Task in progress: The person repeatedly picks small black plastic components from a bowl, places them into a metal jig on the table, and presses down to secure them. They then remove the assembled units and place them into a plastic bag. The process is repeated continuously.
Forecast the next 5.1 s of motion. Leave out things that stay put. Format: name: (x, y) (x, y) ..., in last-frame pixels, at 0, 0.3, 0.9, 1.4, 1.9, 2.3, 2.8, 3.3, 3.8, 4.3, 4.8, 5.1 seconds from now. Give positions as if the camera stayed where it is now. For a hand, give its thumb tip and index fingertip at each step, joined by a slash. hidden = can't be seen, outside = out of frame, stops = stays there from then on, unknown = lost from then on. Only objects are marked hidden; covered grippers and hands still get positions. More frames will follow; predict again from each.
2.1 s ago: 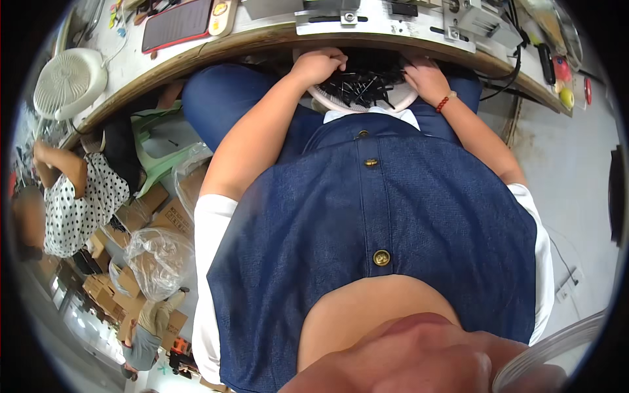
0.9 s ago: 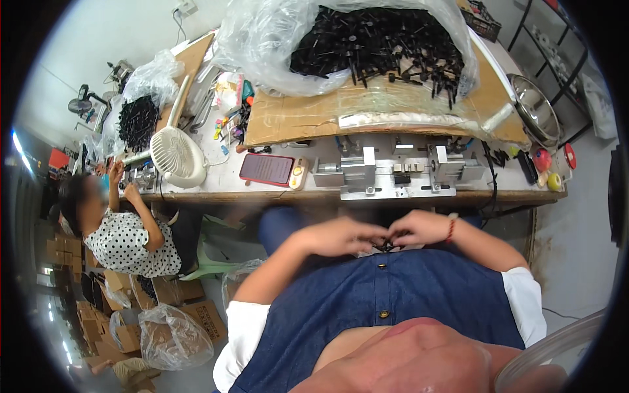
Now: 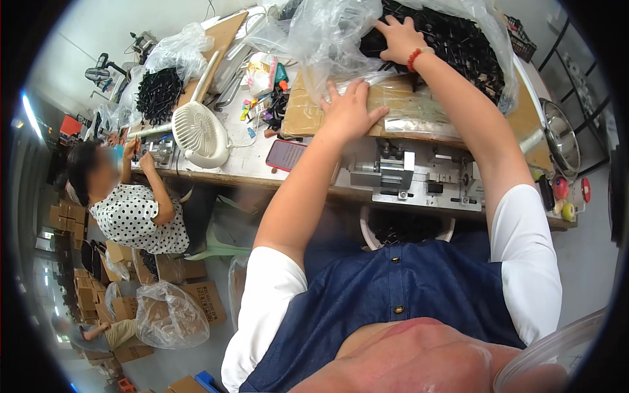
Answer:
clear plastic bag: (329, 41) (333, 35) (353, 49) (336, 66) stops
heap of black plastic parts: (447, 47) (433, 50) (440, 68) (450, 83) (436, 117) stops
black plastic stem: hidden hidden hidden hidden (411, 78) (418, 130) (434, 175) (435, 173) hidden hidden hidden hidden
black plastic stem: hidden hidden hidden hidden (469, 101) (495, 124) (493, 154) (465, 177) (437, 176) (437, 204) hidden hidden
black plastic stem: hidden hidden hidden hidden hidden hidden hidden hidden hidden (434, 149) (435, 172) (436, 192)
left hand: (385, 110)/(364, 83) (378, 92)/(359, 53) (354, 77)/(343, 56) (405, 71)/(414, 47) (417, 85)/(418, 75) (420, 150)/(424, 135) (430, 199)/(437, 190) (433, 201)/(442, 183) (402, 101)/(405, 92) (425, 171)/(436, 163) (432, 201)/(439, 190) (428, 165)/(441, 155)
right hand: (387, 55)/(373, 22) (428, 59)/(417, 28) (429, 87)/(410, 51) (457, 78)/(460, 76) (469, 99)/(469, 92) (491, 126)/(489, 117) (489, 157)/(488, 141) (461, 187)/(463, 177) (434, 199)/(434, 191) (470, 133)/(473, 122) (483, 121)/(482, 119) (466, 186)/(468, 174)

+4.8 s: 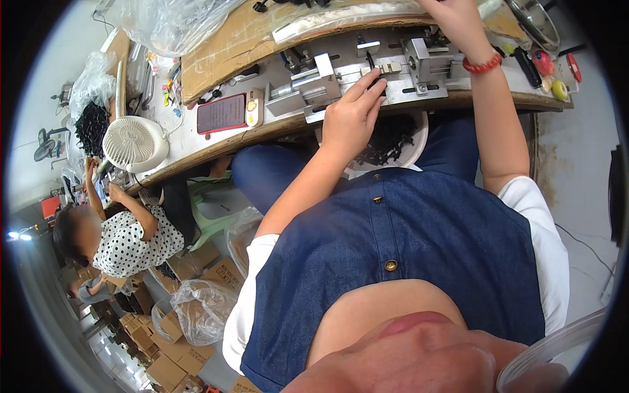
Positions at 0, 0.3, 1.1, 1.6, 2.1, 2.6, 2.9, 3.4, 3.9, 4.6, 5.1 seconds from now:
black plastic stem: (372, 66) (378, 88) hidden hidden hidden hidden hidden hidden hidden hidden hidden
black plastic stem: hidden (402, 51) (377, 91) hidden hidden hidden hidden hidden hidden hidden hidden
black plastic stem: hidden hidden (323, 14) (373, 66) (380, 97) hidden hidden hidden hidden hidden hidden
black plastic stem: hidden hidden hidden hidden (386, 67) (374, 66) (380, 112) hidden hidden hidden hidden
black plastic stem: hidden hidden hidden hidden hidden outside (367, 62) (373, 65) hidden hidden hidden
black plastic stem: hidden hidden hidden hidden hidden hidden hidden hidden (381, 70) (369, 96) hidden
black plastic stem: hidden hidden hidden hidden hidden hidden hidden hidden hidden (344, 41) (374, 67)
left hand: (383, 99)/(386, 84) (356, 60)/(366, 43) (325, 30)/(325, 16) (384, 99)/(386, 85) (342, 18)/(344, 4) (329, 9)/(333, 4) (371, 86)/(371, 70) (385, 98)/(386, 84) (266, 7)/outside (358, 73)/(357, 54) (384, 99)/(388, 86)
right hand: outside (413, 70)/(409, 55) outside outside (398, 93)/(395, 77) (386, 100)/(380, 85) outside outside (394, 97)/(391, 85) outside outside

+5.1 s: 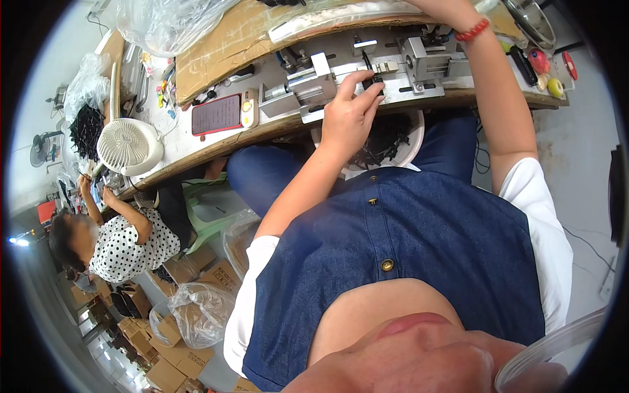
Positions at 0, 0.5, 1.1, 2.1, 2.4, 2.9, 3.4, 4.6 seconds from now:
black plastic stem: (370, 67) (373, 90) hidden hidden hidden hidden hidden hidden
black plastic stem: hidden (394, 67) (369, 67) hidden hidden hidden hidden hidden
black plastic stem: hidden hidden (253, 7) (375, 81) hidden hidden hidden hidden
black plastic stem: hidden hidden hidden (393, 30) (372, 71) (368, 65) hidden hidden
left hand: (380, 98)/(383, 86) (315, 53)/(334, 39) (261, 7)/outside (370, 85)/(375, 70) outside outside outside (297, 21)/(309, 7)
right hand: outside (402, 79)/(396, 64) (379, 99)/(378, 87) (398, 37)/(389, 24) (389, 98)/(379, 88) (380, 90)/(376, 75) outside (394, 100)/(386, 87)

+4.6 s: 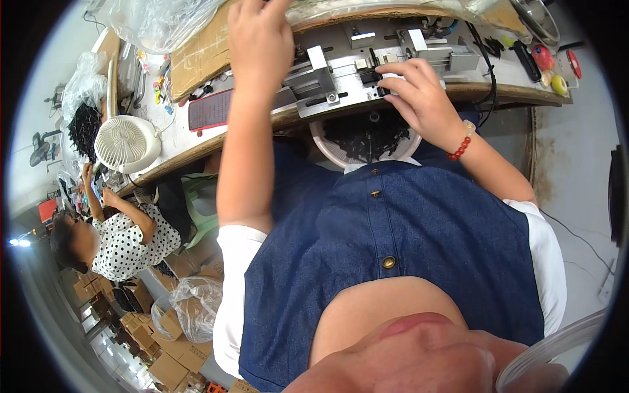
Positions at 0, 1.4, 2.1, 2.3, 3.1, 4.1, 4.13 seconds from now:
black plastic stem: hidden hidden (364, 60) (370, 84) hidden hidden hidden
black plastic stem: hidden hidden hidden (337, 40) (369, 86) hidden hidden
left hand: (289, 16)/(302, 0) (366, 85)/(372, 71) (287, 12)/outside (348, 72)/(348, 46) (361, 54)/(356, 35) (372, 92)/(374, 79) (373, 93)/(375, 80)
right hand: (392, 95)/(384, 81) (429, 1)/outside (378, 89)/(376, 77) (391, 16)/(381, 4) (408, 58)/(401, 40) outside outside

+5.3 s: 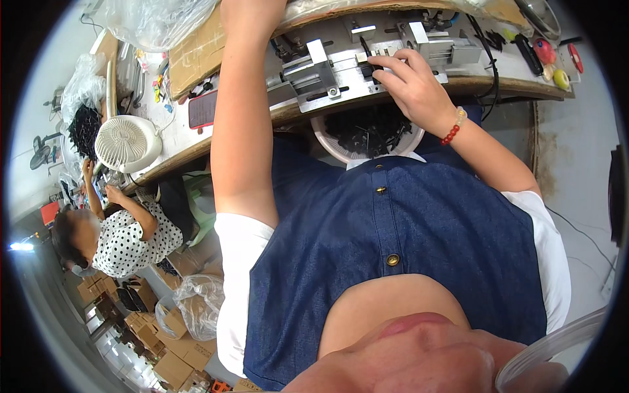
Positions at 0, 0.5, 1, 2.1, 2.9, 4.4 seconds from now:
black plastic stem: (369, 54) (382, 94) hidden hidden hidden hidden
left hand: outside (371, 81)/(372, 65) (380, 85)/(382, 69) outside (381, 86)/(383, 70) (380, 87)/(382, 73)
right hand: (390, 85)/(380, 75) outside outside outside outside outside

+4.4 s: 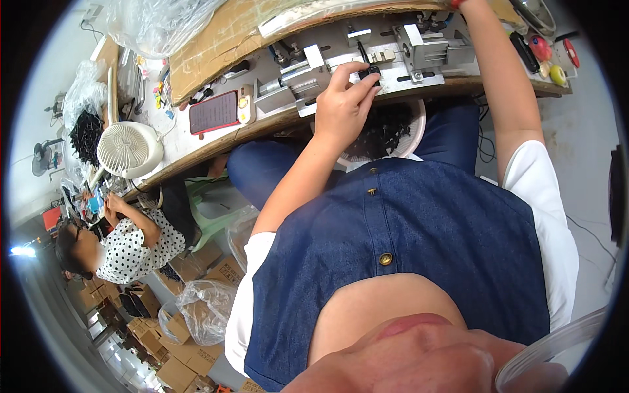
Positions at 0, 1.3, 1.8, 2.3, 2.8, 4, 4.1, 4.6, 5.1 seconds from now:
black plastic stem: hidden hidden hidden hidden hidden (373, 62) (366, 61) (369, 78) hidden
black plastic stem: hidden hidden hidden hidden hidden hidden hidden (316, 21) (365, 56)
left hand: (377, 90)/(379, 76) outside outside outside outside (323, 3)/outside outside (334, 46)/(327, 32) (377, 88)/(378, 74)
right hand: outside (378, 88)/(374, 74) (379, 91)/(375, 73) outside outside (387, 89)/(385, 77) (383, 90)/(380, 79) (393, 5)/outside outside

